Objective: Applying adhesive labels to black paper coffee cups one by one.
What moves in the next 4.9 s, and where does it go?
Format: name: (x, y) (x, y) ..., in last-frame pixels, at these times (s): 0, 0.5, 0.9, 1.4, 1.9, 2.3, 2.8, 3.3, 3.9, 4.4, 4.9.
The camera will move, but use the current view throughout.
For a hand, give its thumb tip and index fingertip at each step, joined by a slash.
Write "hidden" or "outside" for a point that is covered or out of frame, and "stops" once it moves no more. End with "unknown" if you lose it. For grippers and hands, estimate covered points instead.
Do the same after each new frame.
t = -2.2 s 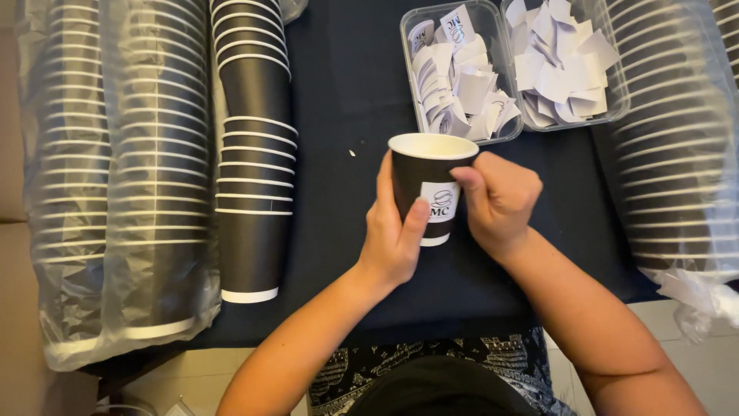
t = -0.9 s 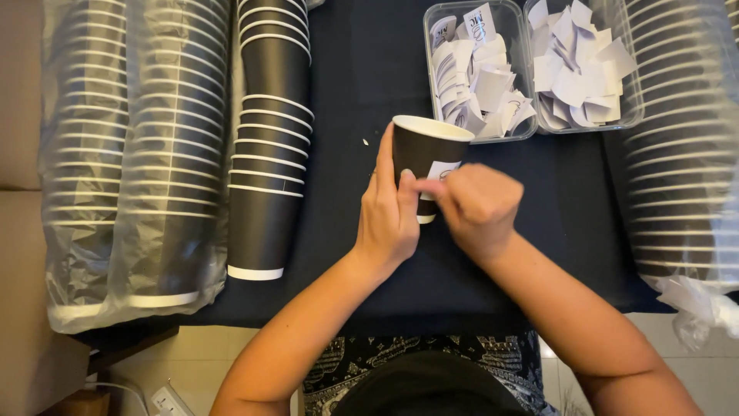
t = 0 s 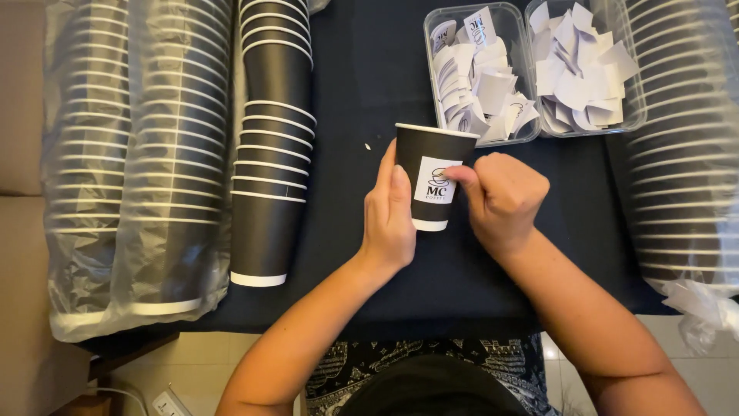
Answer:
black paper cup: (433, 174) (425, 166) (445, 179) outside (356, 37) stops
white MC logo label: hidden hidden hidden hidden hidden hidden (457, 123) (439, 169) (414, 173) (414, 168) (413, 166)
left hand: (391, 176)/(398, 141) (397, 177)/(387, 129) (394, 187)/(406, 134) (347, 188)/(305, 137) (369, 177)/(340, 134) (381, 171)/(374, 134) (428, 175)/(413, 150) (427, 171)/(422, 166) (429, 170)/(419, 142) (433, 174)/(423, 147) (435, 177)/(421, 148)
right hand: (441, 176)/(481, 201) (437, 171)/(473, 202) (492, 221)/(515, 105) (373, 32)/outside (449, 46)/outside (457, 62)/(453, 63) (471, 126)/(474, 119) (451, 174)/(453, 152) (439, 183)/(440, 174) (444, 174)/(441, 170) (445, 175)/(440, 174)

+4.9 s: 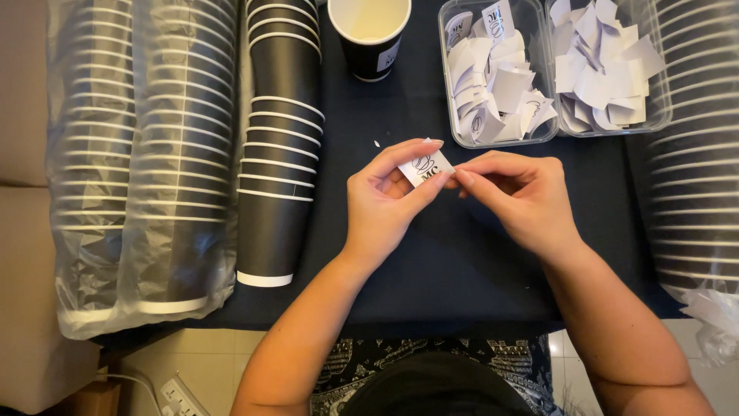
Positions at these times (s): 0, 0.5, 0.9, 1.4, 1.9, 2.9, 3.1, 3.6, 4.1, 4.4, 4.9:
white MC logo label: (426, 168) (426, 168) (426, 170) (425, 170) (425, 170) (428, 166) (428, 162) (452, 162) (458, 162) (446, 150) (434, 162)
left hand: (449, 179)/(434, 148) (448, 180)/(435, 150) (448, 181)/(435, 151) (447, 181)/(434, 150) (447, 182)/(434, 151) (452, 180)/(433, 177) (446, 174)/(431, 176) (453, 180)/(451, 160) (450, 173)/(457, 156) (441, 168)/(441, 154) (447, 173)/(445, 165)

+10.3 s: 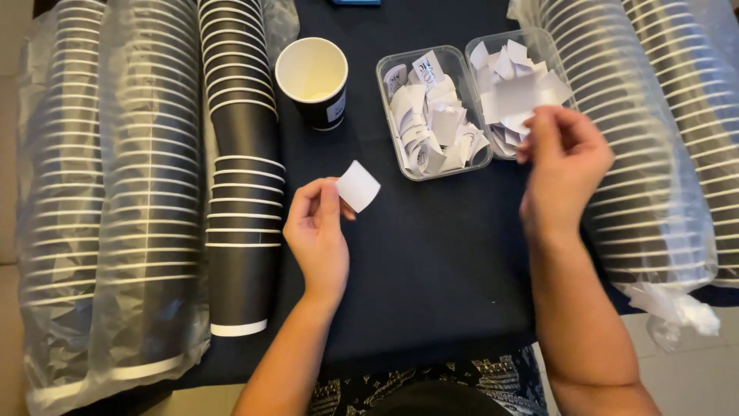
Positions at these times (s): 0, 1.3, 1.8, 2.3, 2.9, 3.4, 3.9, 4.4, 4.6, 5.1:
black paper cup: (241, 289) (241, 289) (253, 285) (277, 404) (376, 178) (383, 171) (400, 186) (406, 198) stops
white MC logo label: (358, 186) (280, 238) (179, 297) (211, 237) (494, 106) (454, 152) (433, 199) (424, 223) (425, 222) (419, 220)
left hand: (332, 187)/(339, 185) (273, 310)/(175, 305) (286, 293)/(219, 283) outside/(258, 365) (363, 219)/(411, 166) (393, 194)/(379, 146) (386, 182)/(378, 149) (391, 189)/(394, 160) (393, 190)/(396, 161) (400, 203)/(395, 161)
right hand: (531, 114)/(527, 117) (314, 271)/(279, 237) (228, 271)/(184, 279) (297, 238)/(214, 232) (504, 107)/(512, 107) (466, 150)/(464, 146) (441, 187)/(449, 183) (418, 210)/(427, 206) (417, 209)/(427, 202) (417, 207)/(422, 195)

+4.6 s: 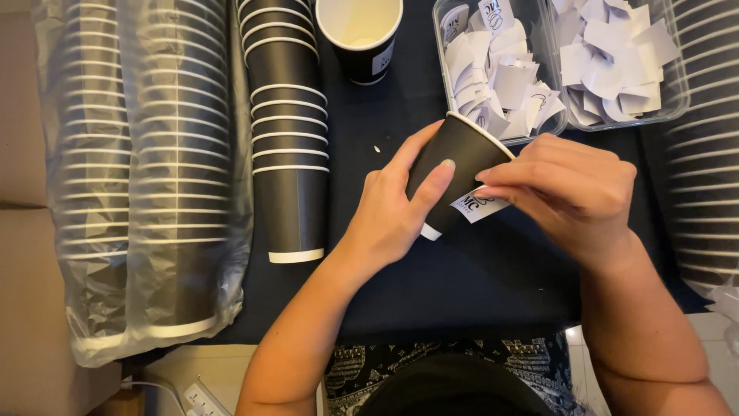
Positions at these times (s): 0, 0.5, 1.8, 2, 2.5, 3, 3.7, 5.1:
black paper cup: (460, 173) (457, 174) (443, 121) outside (363, 44) stops
white MC logo label: hidden hidden hidden hidden hidden (517, 78) (405, 112) (370, 133)
left hand: (446, 163)/(447, 127) (455, 180)/(445, 126) (380, 180)/(370, 98) (360, 201)/(328, 126) (413, 177)/(390, 151) (397, 147)/(396, 122) (396, 134)/(407, 115) (388, 157)/(370, 134)
right hand: (472, 188)/(485, 180) (472, 184)/(479, 171) (458, 146)/(527, 25) (420, 5)/outside (446, 5)/(462, 3) (513, 72)/(525, 65) (435, 124)/(444, 97) (418, 130)/(421, 133)

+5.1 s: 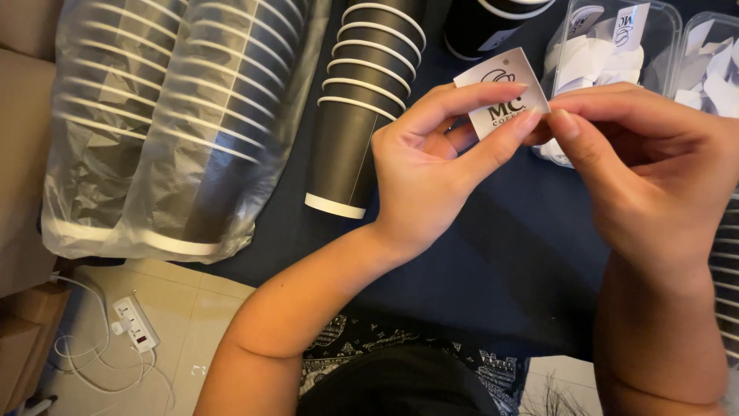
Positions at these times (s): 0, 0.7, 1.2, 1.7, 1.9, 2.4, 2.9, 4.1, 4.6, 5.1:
white MC logo label: (502, 94) (505, 95) (506, 96) (504, 95) (503, 96) (503, 96) (502, 99) (532, 105) (565, 116) (588, 112)
white label backing paper: hidden hidden hidden hidden hidden hidden hidden (531, 97) (733, 88) hidden
left hand: (525, 128)/(514, 93) (527, 132)/(517, 96) (527, 131)/(516, 98) (527, 129)/(516, 95) (525, 130)/(514, 96) (525, 131)/(516, 96) (525, 129)/(515, 97) (520, 110)/(524, 107) (533, 114)/(536, 113) (560, 155)/(565, 139)
right hand: (554, 111)/(553, 115) (554, 112)/(558, 118) (560, 111)/(560, 114) (557, 109)/(554, 117) (553, 110)/(553, 118) (554, 109)/(555, 117) (552, 111)/(551, 117) (571, 120)/(570, 133) outside (612, 128)/(620, 138)

